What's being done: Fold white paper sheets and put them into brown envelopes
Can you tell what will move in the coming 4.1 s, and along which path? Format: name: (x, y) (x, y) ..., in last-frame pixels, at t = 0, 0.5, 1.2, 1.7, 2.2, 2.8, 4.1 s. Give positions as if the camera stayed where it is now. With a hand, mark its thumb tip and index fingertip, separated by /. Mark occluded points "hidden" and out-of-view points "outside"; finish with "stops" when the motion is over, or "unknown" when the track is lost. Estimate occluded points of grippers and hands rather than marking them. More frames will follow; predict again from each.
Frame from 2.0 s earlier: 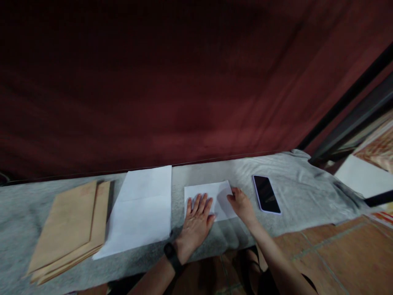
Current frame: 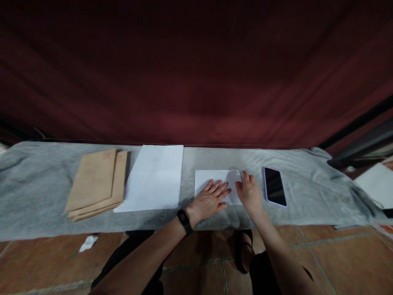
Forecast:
folded white paper sheet: (218, 188) (218, 187) (217, 187) (217, 187) (220, 185) (239, 168) (216, 186)
left hand: (228, 206)/(232, 192) (219, 198)/(221, 185) (201, 176)/(197, 166) (201, 180)/(197, 170) (206, 179)/(203, 175) (211, 172)/(209, 166) (204, 176)/(204, 160)
right hand: (238, 182)/(240, 172) (223, 185)/(222, 174) (224, 185)/(226, 173) (225, 184)/(226, 173) (221, 186)/(223, 173) (256, 172)/(244, 166) (218, 189)/(218, 177)

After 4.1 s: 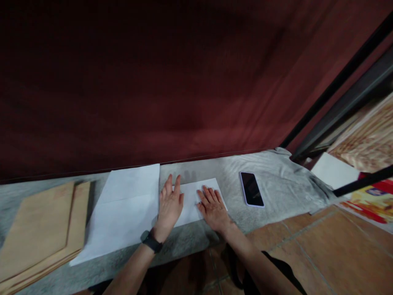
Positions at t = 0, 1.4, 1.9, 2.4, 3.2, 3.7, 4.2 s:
folded white paper sheet: (198, 202) (204, 187) (194, 185) (203, 199) stops
left hand: (183, 194)/(182, 177) (210, 203)/(200, 181) (194, 189)/(194, 184) (182, 207)/(177, 188) (197, 208)/(199, 195) (199, 209)/(195, 194) (201, 206)/(203, 193)
right hand: (199, 206)/(198, 192) (222, 188)/(220, 187) (217, 190)/(215, 187) (224, 198)/(221, 193) (206, 197)/(203, 188) (206, 196)/(205, 185) (208, 196)/(206, 185)

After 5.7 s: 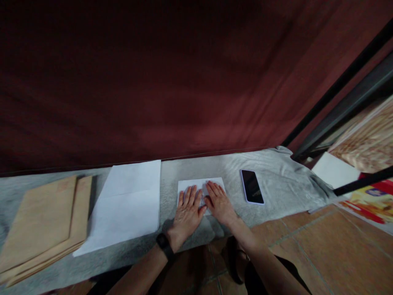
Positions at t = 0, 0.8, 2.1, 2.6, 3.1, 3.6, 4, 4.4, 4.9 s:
left hand: (204, 207)/(202, 191) (198, 202)/(201, 189) (203, 199)/(198, 185) (211, 208)/(208, 192) (206, 205)/(206, 192) (201, 204)/(198, 190) (186, 193)/(181, 183) (183, 197)/(182, 194) (181, 200)/(177, 186)
right hand: (207, 197)/(206, 185) (202, 197)/(200, 186) (223, 191)/(222, 194) (224, 191)/(224, 186) (205, 198)/(204, 187) (207, 195)/(206, 183) (207, 195)/(206, 183) (208, 195)/(206, 183) (202, 202)/(199, 190)

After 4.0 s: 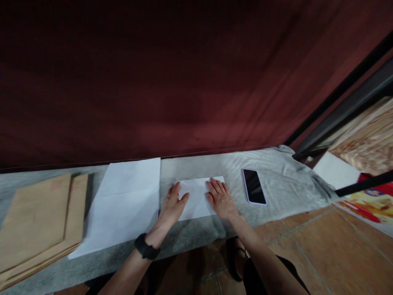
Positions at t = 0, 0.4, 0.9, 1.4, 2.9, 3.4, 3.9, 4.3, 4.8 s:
left hand: (187, 194)/(181, 183) (183, 197)/(182, 194) (182, 200)/(177, 186) (207, 208)/(204, 191) (218, 239)/(216, 212) (214, 233)/(212, 208) (210, 228)/(205, 204) unknown
right hand: (208, 195)/(208, 183) (209, 195)/(207, 184) (203, 203)/(199, 190) (209, 198)/(206, 187) (205, 198)/(200, 188) (214, 197)/(212, 185) (219, 198)/(221, 185) (225, 193)/(226, 187) (224, 194)/(226, 196)

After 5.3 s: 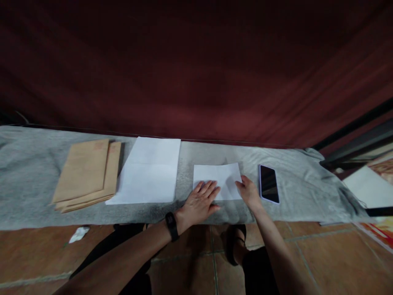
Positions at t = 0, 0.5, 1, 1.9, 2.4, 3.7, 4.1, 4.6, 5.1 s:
left hand: (220, 209)/(221, 190) (215, 191)/(216, 177) (223, 199)/(224, 183) (220, 201)/(226, 191) (220, 200)/(222, 184) unknown
right hand: (237, 182)/(235, 182) (237, 182)/(237, 184) (234, 185)/(231, 184) (235, 186)/(235, 184) (238, 185)/(240, 181) (223, 180)/(226, 169) unknown

